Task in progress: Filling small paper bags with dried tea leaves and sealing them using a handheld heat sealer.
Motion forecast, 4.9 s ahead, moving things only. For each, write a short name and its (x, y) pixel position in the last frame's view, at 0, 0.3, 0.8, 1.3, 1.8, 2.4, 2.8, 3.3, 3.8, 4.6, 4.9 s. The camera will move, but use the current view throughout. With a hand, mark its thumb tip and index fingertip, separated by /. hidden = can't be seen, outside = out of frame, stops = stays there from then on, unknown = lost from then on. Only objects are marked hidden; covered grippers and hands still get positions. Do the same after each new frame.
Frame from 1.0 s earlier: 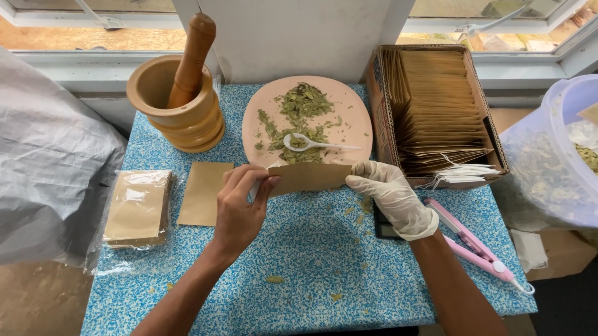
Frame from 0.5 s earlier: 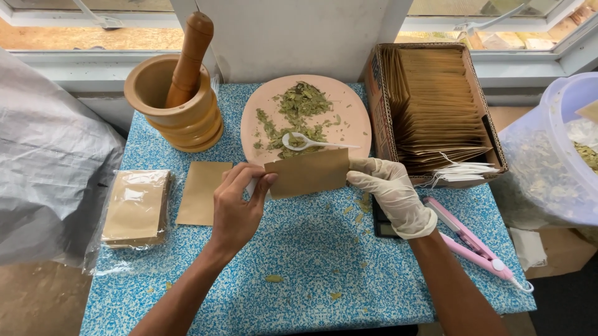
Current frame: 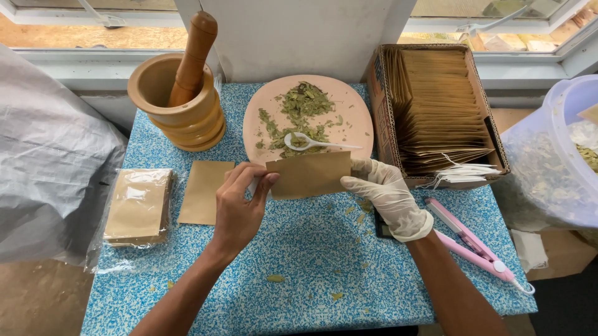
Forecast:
brown paper pouch: (308, 175) (311, 176) (311, 178) (313, 183) (317, 186) (315, 190) (314, 188) (321, 178) (323, 181) (326, 181) (326, 171)
small white tea bag: (253, 187) (255, 189) (253, 188) (266, 179) (270, 180) (268, 180) (265, 180) (263, 194) (270, 198) stops
left hand: (275, 174)/(273, 178) (276, 177)/(275, 179) (275, 176)/(274, 179) (274, 179)/(277, 178) (284, 181)/(284, 179) (280, 179)/(282, 181) (278, 178)/(278, 180) (286, 186)/(285, 185) (289, 188)/(285, 187) stops
right hand: (342, 187)/(344, 170) (343, 176)/(344, 169) (327, 186)/(330, 171) (329, 196)/(331, 184) (329, 197)/(328, 188) (329, 199)/(327, 190) (329, 203)/(326, 191) (335, 195)/(329, 179) (344, 197)/(336, 183) (348, 194)/(337, 182) (353, 183)/(336, 172)

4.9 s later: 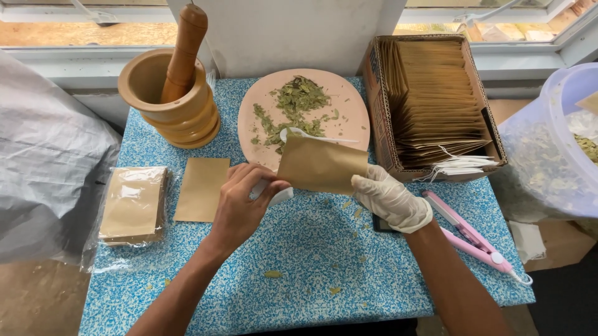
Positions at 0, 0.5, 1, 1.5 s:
brown paper pouch: (322, 165) (320, 175) (314, 187) (313, 186)
small white tea bag: (270, 191) (263, 185) (265, 175) (262, 175)
left hand: (288, 184)/(279, 181) (286, 182)/(281, 179) (274, 174)/(278, 175) (275, 174)/(275, 174)
right hand: (349, 177)/(333, 166) (343, 187)/(325, 175) (343, 199)/(337, 200) (337, 196)/(319, 186)

